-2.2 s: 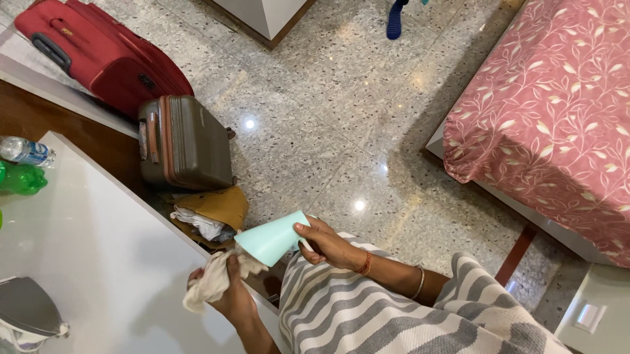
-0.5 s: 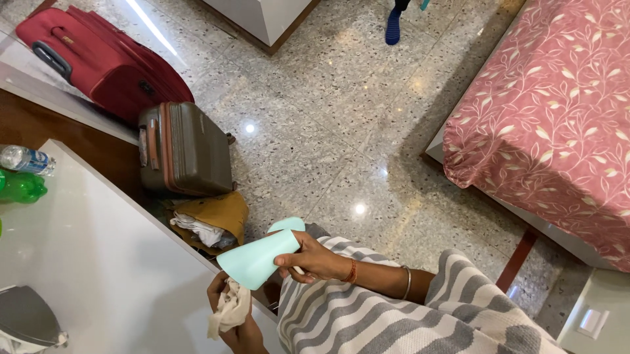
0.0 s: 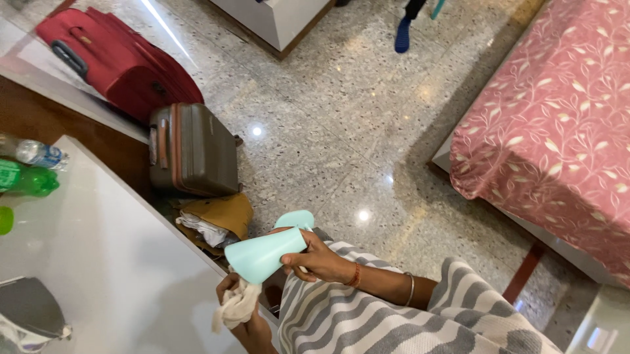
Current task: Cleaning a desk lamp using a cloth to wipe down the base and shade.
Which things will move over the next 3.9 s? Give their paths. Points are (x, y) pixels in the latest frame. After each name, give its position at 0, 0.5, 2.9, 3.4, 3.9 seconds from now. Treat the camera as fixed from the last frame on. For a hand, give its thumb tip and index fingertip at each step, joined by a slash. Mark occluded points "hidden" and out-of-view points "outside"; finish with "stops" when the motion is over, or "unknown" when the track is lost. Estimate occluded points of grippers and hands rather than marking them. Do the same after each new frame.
mint green desk lamp: (268, 252) (267, 256) (262, 263) (259, 258) (261, 257)
off-white cleaning cloth: hidden (247, 299) (233, 310) (228, 305) (223, 299)
right hand: (283, 260)/(269, 237) (286, 245)/(283, 255) (279, 257)/(271, 259) stops

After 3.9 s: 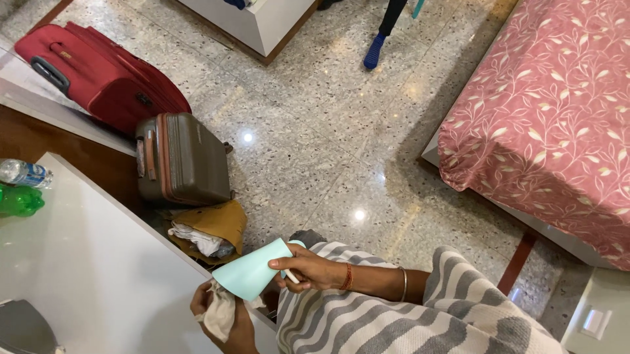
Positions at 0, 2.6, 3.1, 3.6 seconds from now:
mint green desk lamp: (255, 267) (256, 278) (253, 281) (256, 269)
off-white cleaning cloth: (219, 312) (217, 333) (222, 323) (226, 313)
left hand: (236, 317)/(219, 312) (226, 303)/(243, 304) unknown
right hand: (272, 262)/(265, 266) (272, 271)/(253, 266) (273, 271)/(252, 274) (274, 260)/(255, 252)

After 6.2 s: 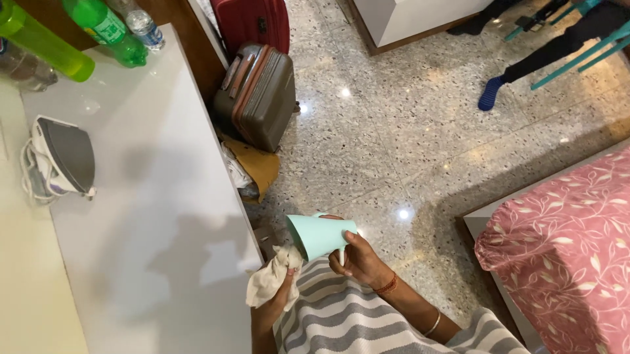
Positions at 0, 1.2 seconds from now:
mint green desk lamp: (321, 237) (344, 217)
off-white cleaning cloth: (272, 279) (299, 244)
left hand: (286, 340)/(291, 329) (320, 255)/(323, 247)
right hand: (347, 230)/(320, 219) (367, 240)/(336, 224)

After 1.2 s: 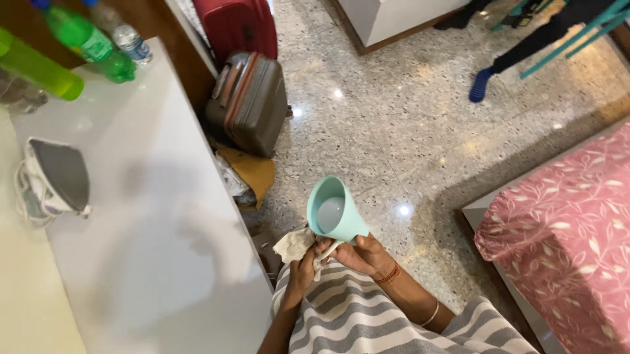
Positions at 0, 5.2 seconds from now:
mint green desk lamp: (337, 214) (307, 250)
right hand: (360, 236)/(329, 222) (323, 273)/(314, 237)

